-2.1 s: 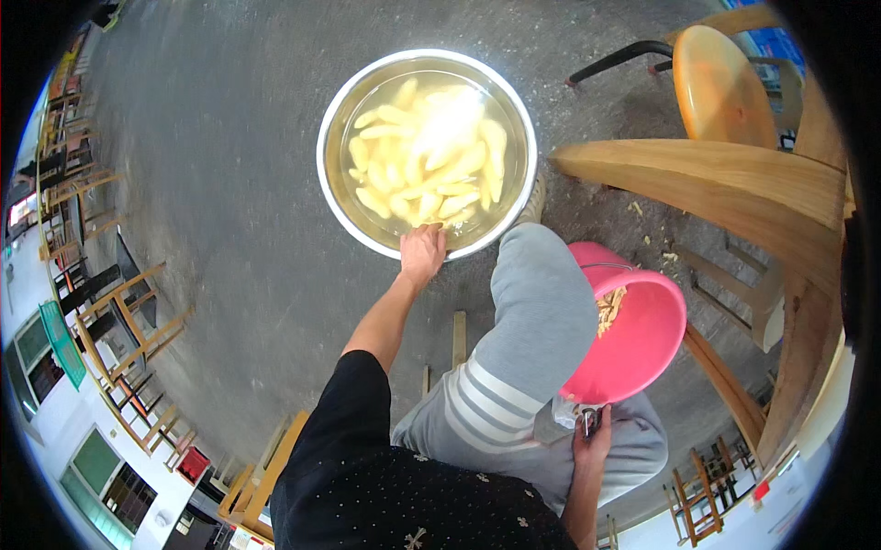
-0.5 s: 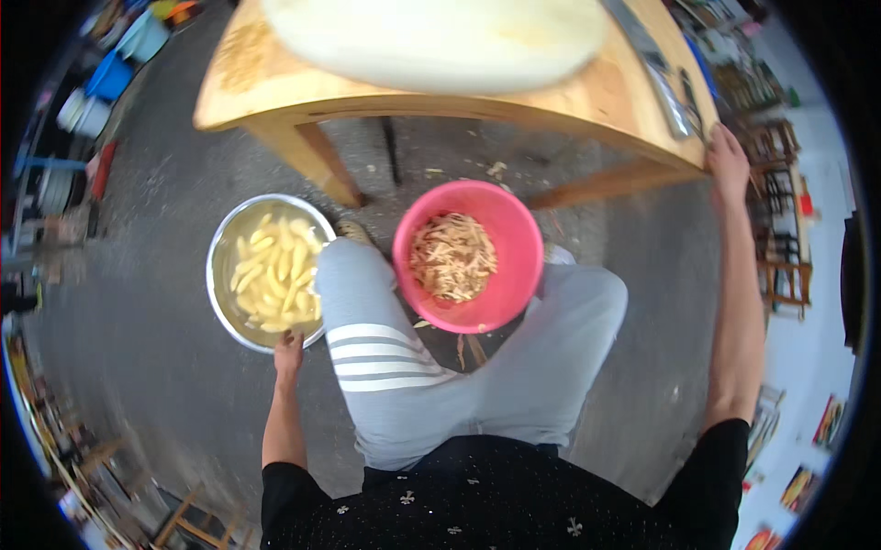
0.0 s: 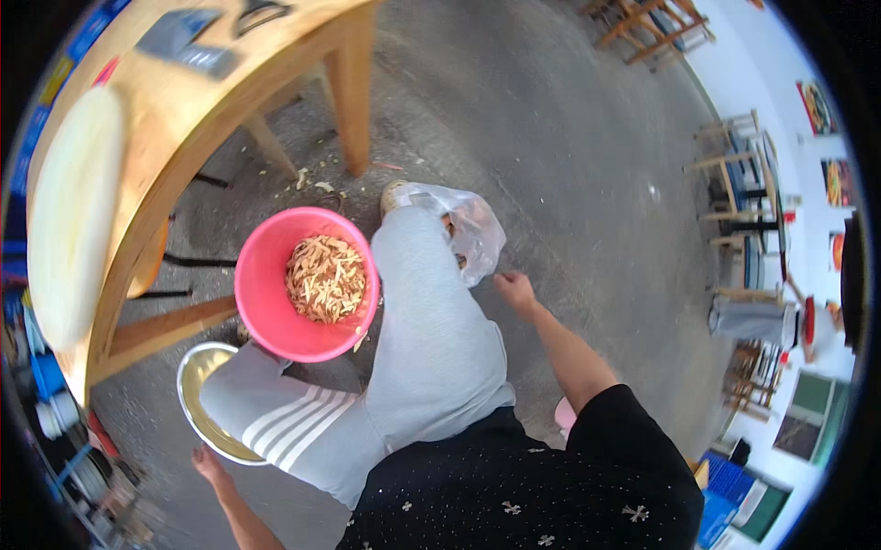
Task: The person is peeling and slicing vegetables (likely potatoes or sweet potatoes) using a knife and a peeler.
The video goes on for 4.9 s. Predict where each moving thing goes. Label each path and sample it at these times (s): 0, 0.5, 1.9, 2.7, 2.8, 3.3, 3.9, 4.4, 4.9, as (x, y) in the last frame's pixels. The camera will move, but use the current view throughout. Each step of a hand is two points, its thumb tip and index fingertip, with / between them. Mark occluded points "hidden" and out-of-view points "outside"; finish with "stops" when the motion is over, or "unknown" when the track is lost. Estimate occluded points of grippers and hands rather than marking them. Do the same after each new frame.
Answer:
clear plastic bag of sweet potatoes: (457, 231) (464, 212) (466, 175) (448, 196) (448, 192) (457, 195) (456, 189) (449, 197) (388, 193)
left hand: (208, 436)/(200, 437) (243, 327)/(240, 325) (442, 143)/(449, 151) (426, 164)/(422, 157) (428, 164)/(423, 158) (436, 171)/(436, 158) (440, 166)/(432, 163) (427, 174)/(420, 172) (412, 149)/(403, 147)
right hand: (499, 276)/(505, 278) (461, 247)/(494, 238) (493, 223)/(485, 221) (491, 239)/(487, 241) (499, 226)/(500, 229) (470, 229)/(478, 214) (443, 239)/(449, 232) (439, 244)/(449, 238) (446, 224)/(451, 227)

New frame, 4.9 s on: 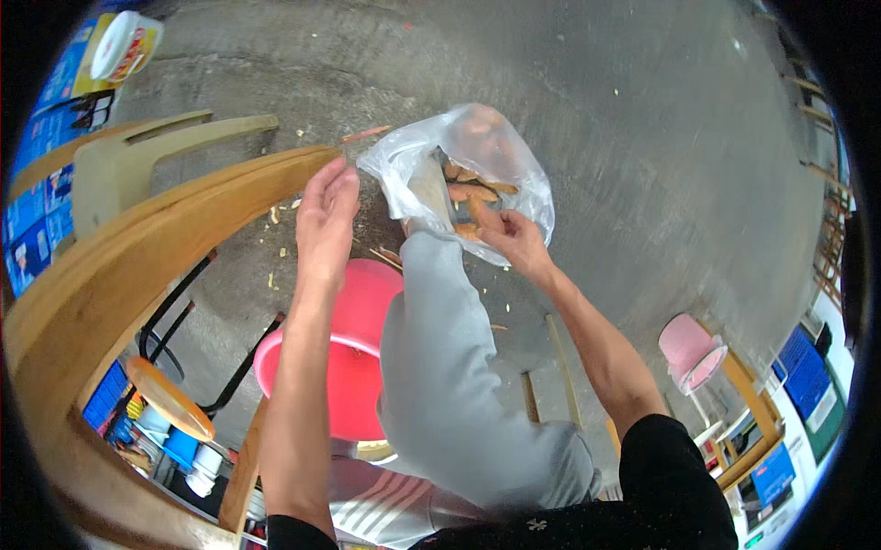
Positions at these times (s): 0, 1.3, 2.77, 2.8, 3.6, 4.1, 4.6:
sweet potato: (486, 217) (330, 540) outside outside outside (389, 548) outside
left hand: (356, 179)/(345, 163) (314, 544)/(313, 526) outside outside outside (361, 544)/(365, 540) (358, 549)/(362, 542)
right hand: (487, 234)/(497, 218) outside outside outside outside outside outside

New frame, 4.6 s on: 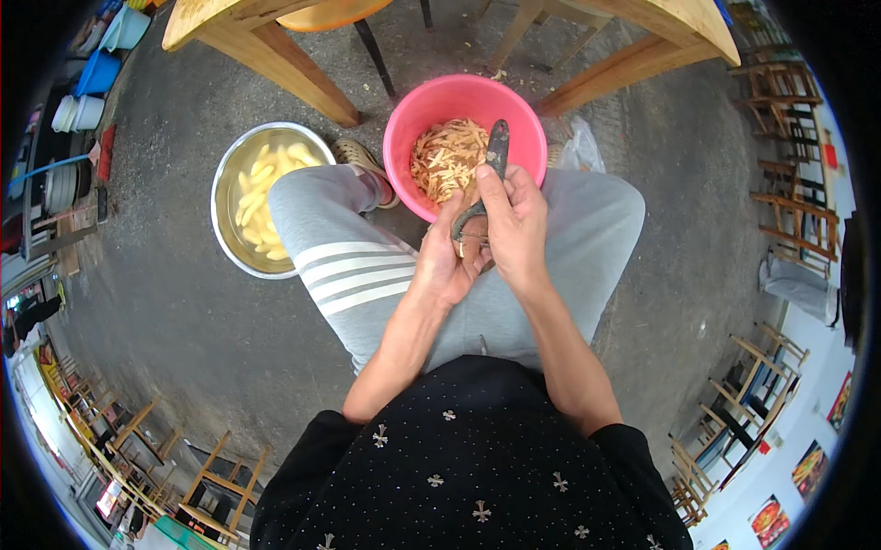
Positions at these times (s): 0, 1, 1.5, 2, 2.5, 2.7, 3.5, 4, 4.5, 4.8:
black vegetable peeler: (489, 179) (509, 133) (524, 128) (540, 194) (513, 191) (503, 193) (490, 149) (506, 122) (518, 112) (498, 179)
sweet potato: (471, 231) (485, 216) (454, 156) (446, 193) (468, 216) (470, 223) (460, 222) (471, 221) (455, 209) (462, 213)
left hand: (455, 194)/(485, 191) (467, 189)/(495, 196) (469, 153)/(449, 146) (434, 162)/(470, 168) (461, 193)/(489, 188) (463, 200)/(490, 199) (447, 189)/(482, 193) (454, 191)/(488, 198) (437, 182)/(474, 181) (445, 187)/(481, 183)
right hand: (488, 167)/(484, 180) (511, 119)/(501, 132) (537, 108)/(536, 127) (551, 177)/(545, 185) (501, 201)/(511, 187) (488, 212)/(500, 192) (492, 142)/(485, 153) (504, 107)/(502, 126) (522, 94)/(527, 100) (490, 182)/(495, 169)

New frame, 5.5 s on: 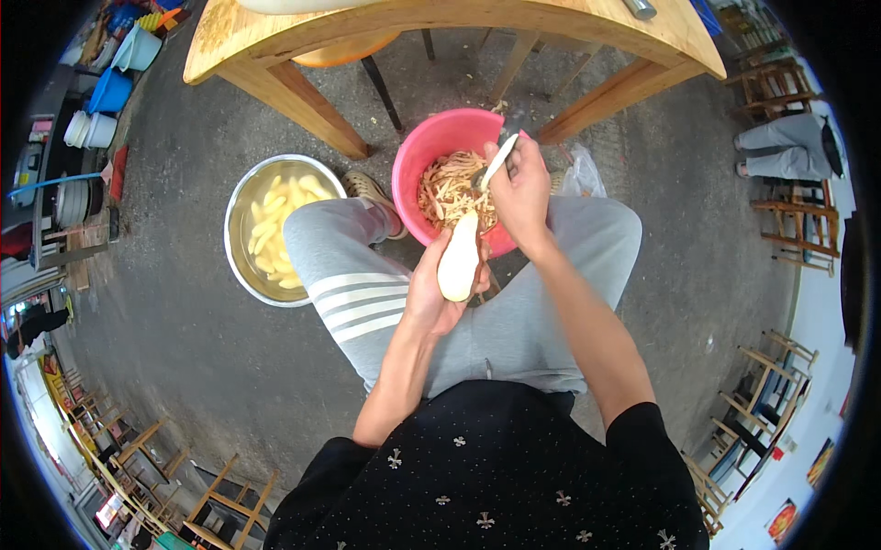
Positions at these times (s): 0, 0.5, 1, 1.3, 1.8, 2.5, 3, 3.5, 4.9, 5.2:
black vegetable peeler: (498, 154) (523, 173) (496, 220) (492, 225) (496, 201) (512, 151) (498, 201) (529, 170) (519, 177) (518, 154)
right hand: (495, 145)/(503, 148) (516, 172)/(523, 171) (478, 237)/(490, 222) (475, 240)/(490, 227) (493, 203)/(489, 206) (509, 149)/(519, 158) (494, 198)/(491, 198) (524, 169)/(544, 168) (515, 177)/(515, 177) (516, 148)/(531, 142)

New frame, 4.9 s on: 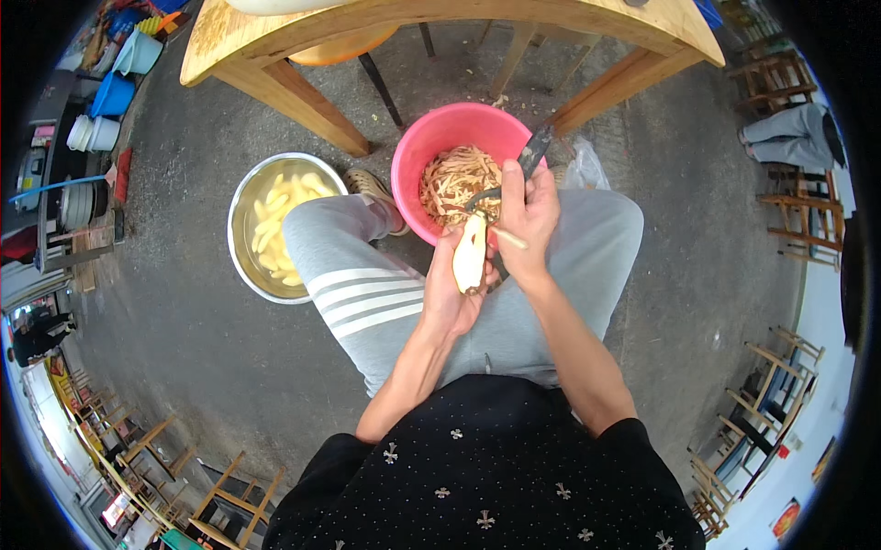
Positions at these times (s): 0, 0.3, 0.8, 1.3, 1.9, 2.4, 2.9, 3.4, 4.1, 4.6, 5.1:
black vegetable peeler: (515, 168) (514, 145) (503, 191) (512, 148) (503, 227) (496, 217) (506, 174) (515, 149) (482, 213) (531, 183) (515, 214)
sweet potato: (471, 253) (470, 248) (466, 245) (459, 246) (460, 236) (462, 237) (465, 253) (455, 237) (455, 238) (450, 237) (446, 234)
left hand: (456, 228)/(483, 231) (456, 226)/(475, 222) (447, 225)/(475, 215) (446, 223)/(479, 219) (444, 226)/(472, 220) (447, 223)/(465, 222) (451, 231)/(477, 225) (445, 219)/(469, 218) (439, 223)/(464, 218) (439, 218)/(469, 215) (432, 215)/(459, 209)
right hand: (511, 168)/(511, 168) (512, 139)/(527, 133) (498, 190)/(494, 190) (504, 157)/(529, 153) (490, 234)/(497, 223) (484, 220)/(488, 218) (499, 170)/(498, 174) (510, 140)/(521, 142) (466, 221)/(480, 214) (518, 181)/(525, 179) (509, 214)/(505, 212)

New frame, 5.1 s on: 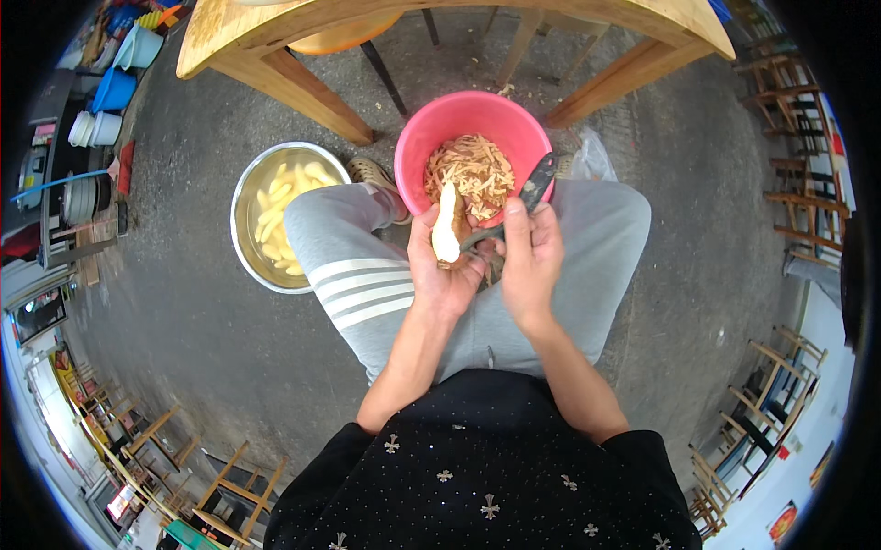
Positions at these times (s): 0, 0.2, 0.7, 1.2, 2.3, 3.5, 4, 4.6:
black vegetable peeler: (520, 203) (503, 213) (503, 201) (508, 175) (528, 197) (545, 180) (502, 196) (568, 141)
sweet potato: (449, 224) (453, 225) (465, 222) (476, 241) (478, 224) (471, 229) (475, 250) (480, 248)
left hand: (435, 205)/(462, 198) (436, 211)/(464, 199) (448, 208)/(479, 205) (455, 216)/(489, 217) (458, 200)/(488, 204) (457, 206)/(490, 211) (460, 216)/(491, 220) (472, 216)/(505, 229)
right hand: (514, 204)/(510, 201) (493, 217)/(495, 206) (500, 198)/(494, 196) (504, 172)/(503, 170) (522, 196)/(518, 192) (544, 172)/(543, 163) (480, 218)/(501, 221) (545, 144)/(549, 139)

